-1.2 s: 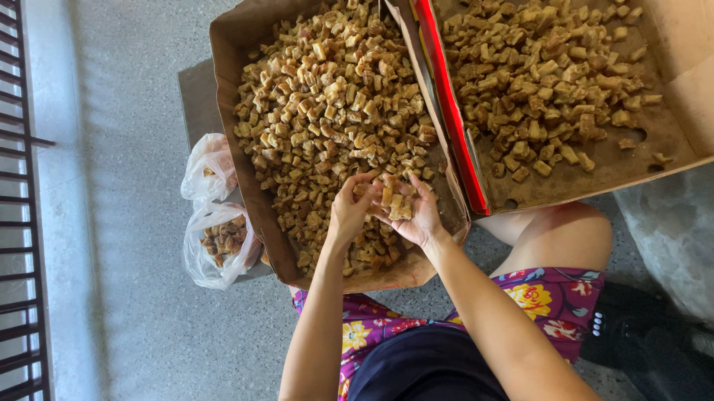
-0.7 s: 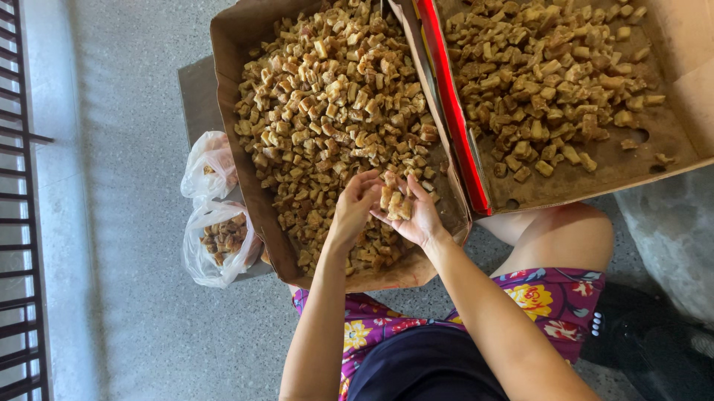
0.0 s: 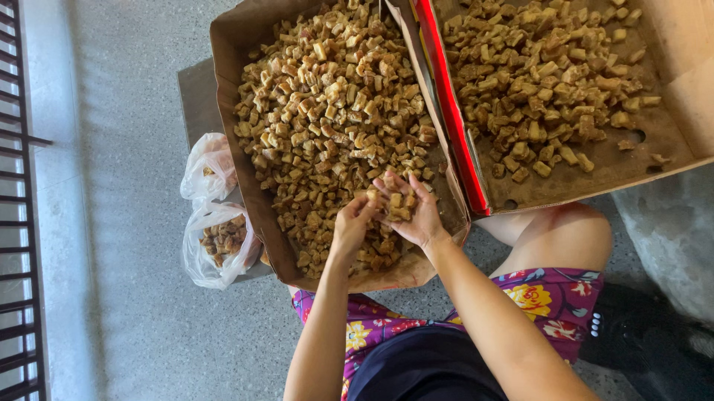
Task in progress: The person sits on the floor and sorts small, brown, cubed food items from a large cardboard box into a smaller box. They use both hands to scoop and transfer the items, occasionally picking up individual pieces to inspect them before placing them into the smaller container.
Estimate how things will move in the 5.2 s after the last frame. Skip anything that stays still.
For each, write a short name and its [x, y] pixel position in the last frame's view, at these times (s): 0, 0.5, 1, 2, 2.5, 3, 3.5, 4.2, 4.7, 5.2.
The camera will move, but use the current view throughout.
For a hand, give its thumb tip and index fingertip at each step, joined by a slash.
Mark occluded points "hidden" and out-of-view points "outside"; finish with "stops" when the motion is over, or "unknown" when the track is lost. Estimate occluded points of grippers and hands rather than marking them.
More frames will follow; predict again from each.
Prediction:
handful of brown food cubes: [399, 202] [400, 204] [399, 206] [418, 193] [417, 198] [405, 200] [404, 201] [409, 204] [405, 206] [399, 204]
left hand: [373, 201]/[375, 198] [348, 202]/[363, 201] [350, 214]/[353, 204] [328, 213]/[321, 199] [354, 235]/[337, 214] [346, 226]/[341, 208] [386, 200]/[389, 180] [396, 203]/[402, 181] [381, 200]/[383, 171] [372, 201]/[372, 190]
right hand: [413, 176]/[387, 173] [415, 175]/[385, 176] [416, 174]/[388, 174] [428, 173]/[412, 171] [428, 174]/[415, 172] [419, 175]/[400, 170] [427, 174]/[395, 171] [428, 178]/[397, 176] [420, 176]/[392, 172] [417, 181]/[395, 175]

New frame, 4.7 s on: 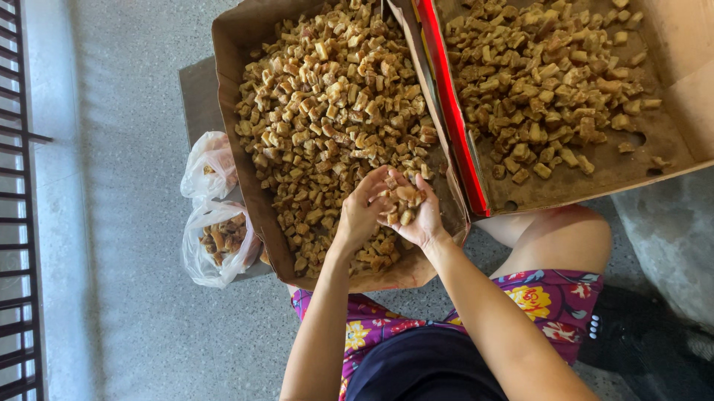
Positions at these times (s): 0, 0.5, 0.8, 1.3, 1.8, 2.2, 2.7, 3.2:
handful of brown food cubes: [404, 203] [398, 200] [401, 199] [402, 195] [449, 153] [564, 22] hidden hidden
left hand: [381, 197]/[383, 168] [371, 198]/[371, 186] [365, 214]/[354, 189] [400, 232]/[366, 192] [401, 232]/[365, 192] [401, 233]/[363, 192] [397, 233]/[364, 193] [375, 212]/[360, 192]
right hand: [420, 173]/[391, 169] [416, 178]/[394, 171] [417, 175]/[400, 171] [421, 178]/[402, 167] [475, 120]/[455, 128] outside [415, 163]/[413, 167] [416, 192]/[408, 190]

